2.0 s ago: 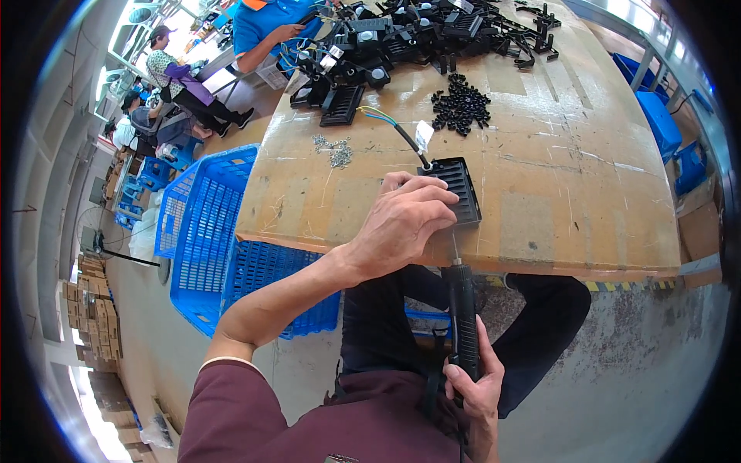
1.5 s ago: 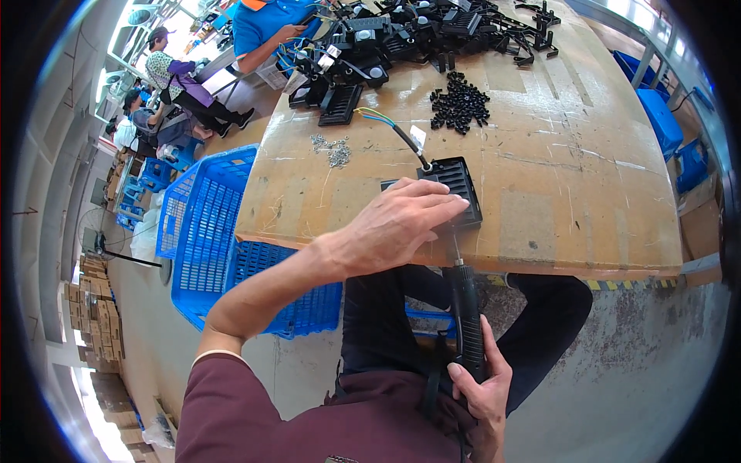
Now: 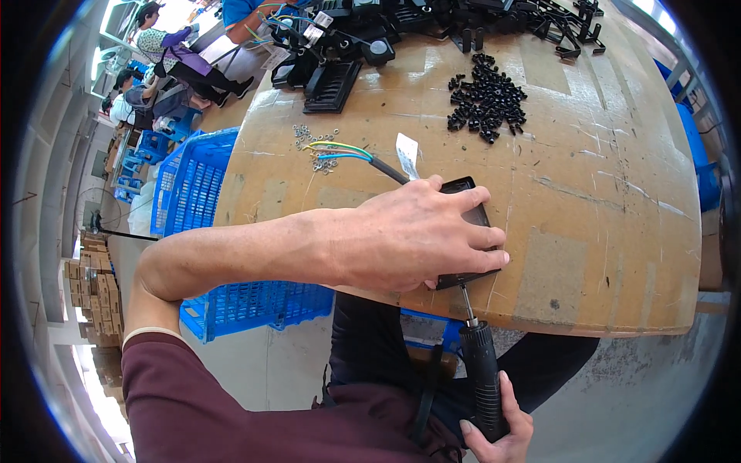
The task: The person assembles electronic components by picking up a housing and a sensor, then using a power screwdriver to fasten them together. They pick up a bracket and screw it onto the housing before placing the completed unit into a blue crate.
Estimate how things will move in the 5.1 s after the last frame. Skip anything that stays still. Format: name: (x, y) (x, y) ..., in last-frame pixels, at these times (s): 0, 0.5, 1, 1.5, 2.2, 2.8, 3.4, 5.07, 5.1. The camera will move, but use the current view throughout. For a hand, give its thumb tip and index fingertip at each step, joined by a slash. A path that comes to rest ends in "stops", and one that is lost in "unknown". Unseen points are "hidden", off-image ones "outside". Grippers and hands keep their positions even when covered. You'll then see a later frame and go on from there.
black power screwdriver: (483, 376) (477, 375) (476, 368) (499, 392) (497, 394) (524, 412) (669, 251) (623, 316) (607, 326)
black floodlight housing with sensor and cable: (457, 234) (455, 231) (455, 223) (203, 239) hidden hidden hidden hidden hidden
black floodlight housing with sensor and cable: (331, 87) (331, 87) (331, 87) (331, 87) (331, 87) (327, 65) (498, 256) (474, 238) (465, 236)
left hand: (433, 289)/(496, 259) (436, 293)/(497, 263) (424, 273)/(495, 253) (233, 255)/(214, 218) (326, 78)/(292, 84) (343, 97)/(314, 68) (538, 77)/(551, 68) (483, 287)/(504, 192) (476, 287)/(501, 192)
right hand: (465, 424)/(501, 371) (460, 419)/(495, 365) (494, 413)/(466, 371) (465, 451)/(510, 390) (462, 433)/(512, 380) (493, 446)/(539, 395) (643, 275)/(671, 247) (604, 346)/(629, 290) (587, 362)/(615, 302)

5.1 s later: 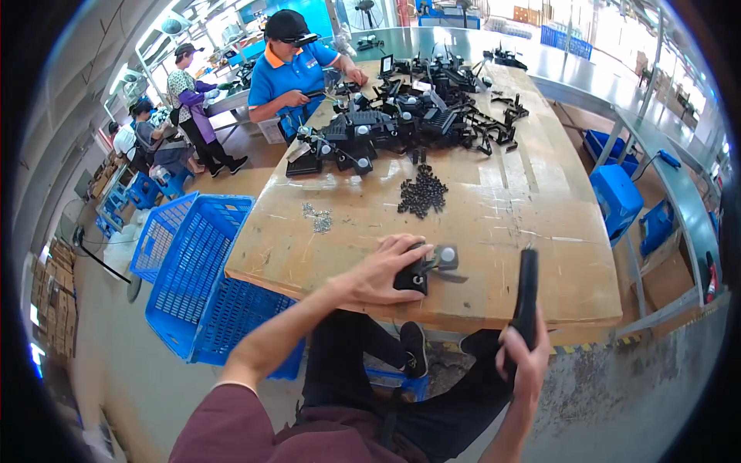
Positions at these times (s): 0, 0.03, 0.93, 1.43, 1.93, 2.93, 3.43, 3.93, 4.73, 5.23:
black power screwdriver: (524, 307) (513, 315) (409, 391) (386, 396) (383, 391) (409, 369) (413, 376) (408, 361) (404, 354) (410, 370)
black floodlight housing with sensor and cable: (411, 270) (405, 269) (400, 263) (400, 263) (400, 263) (400, 263) (400, 263) (402, 265) (396, 263) (405, 266)
black U-shaped metal bracket: hidden hidden hidden hidden hidden hidden hidden (396, 243) (374, 235) (386, 261)
left hand: (419, 302)/(429, 245) (415, 302)/(427, 244) (363, 289)/(373, 290) (347, 313)/(359, 321) (351, 312)/(359, 320) (294, 236)/(300, 226) (354, 230)/(357, 223) (404, 245)/(404, 240) (380, 264)/(387, 252) (396, 237)/(406, 228)
right hand: (511, 324)/(529, 293) (501, 337)/(520, 303) (392, 432)/(425, 385) (380, 432)/(403, 389) (379, 427)/(399, 386) (387, 405)/(420, 369) (388, 411)/(426, 378) (385, 398)/(419, 365) (379, 390)/(417, 356) (382, 403)/(421, 372)

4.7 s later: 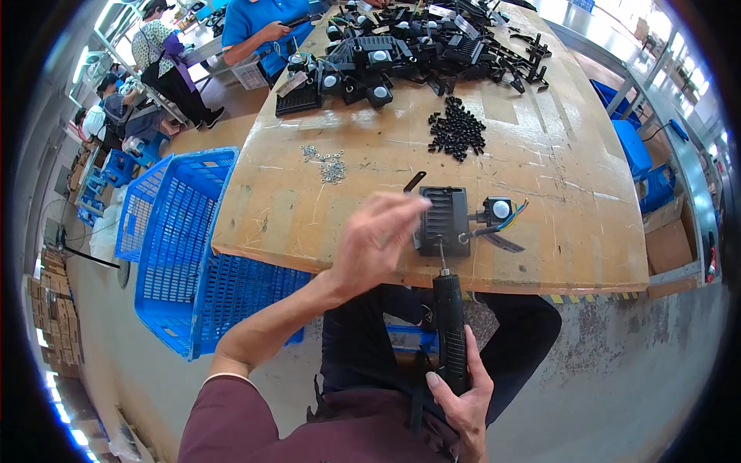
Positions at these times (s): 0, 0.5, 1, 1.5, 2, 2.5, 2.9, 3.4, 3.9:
black power screwdriver: (450, 330) (455, 346) (460, 343) (468, 344) (467, 344) (485, 332) (518, 330) (502, 305) (501, 304)
black floodlight housing with sensor and cable: (442, 221) (448, 222) (450, 228) (449, 229) (448, 229) (447, 226) (433, 233) (464, 220) (464, 220)
black U-shaped metal bracket: (411, 185) (426, 217) hidden hidden hidden hidden hidden (489, 219) (489, 219)
left hand: (422, 223)/(430, 207) (437, 187)/(449, 174) (441, 194)/(454, 177) (438, 198)/(455, 181) (437, 199)/(454, 183) (443, 198)/(461, 178) (427, 234)/(427, 218) (422, 148)/(422, 146) (430, 154)/(427, 152)
right hand: (428, 377)/(463, 329) (429, 389)/(465, 345) (438, 384)/(478, 341) (453, 390)/(480, 342) (458, 388)/(475, 339) (479, 381)/(496, 331) (504, 375)/(526, 331) (488, 349)/(515, 303) (485, 345)/(512, 303)

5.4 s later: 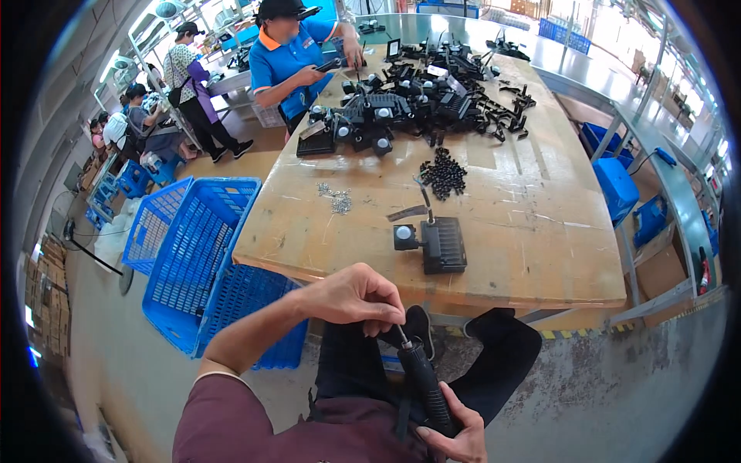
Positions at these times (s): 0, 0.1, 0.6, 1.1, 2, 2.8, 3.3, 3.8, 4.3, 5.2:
black power screwdriver: (426, 387) (425, 382) (441, 363) (464, 354) (458, 346) (456, 359) (453, 353) (448, 348) (452, 348) (457, 350)
left hand: (398, 322)/(396, 328) (400, 314)/(400, 321) (385, 248)/(394, 242) (431, 209)/(436, 204) (342, 226)/(343, 226) (321, 221)/(319, 217) (442, 258)/(444, 253) (441, 262)/(442, 260) (424, 277)/(448, 264) (422, 281)/(463, 265)
right hand: (417, 431)/(439, 377) (417, 424)/(439, 374) (426, 401)/(453, 356) (446, 388)/(475, 350) (443, 396)/(468, 357) (437, 395)/(462, 358) (437, 392)/(461, 355) (436, 386)/(456, 350) (439, 387)/(458, 352) (449, 386)/(469, 346)

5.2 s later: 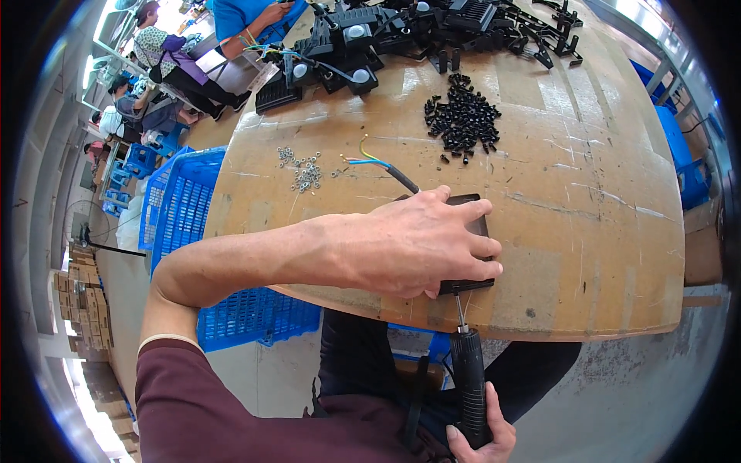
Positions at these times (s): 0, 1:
black floodlight housing with sensor and cable: (460, 244) (417, 225)
left hand: (427, 292)/(491, 272) (389, 283)/(427, 259)
right hand: (451, 430)/(485, 381) (471, 421)/(496, 370)

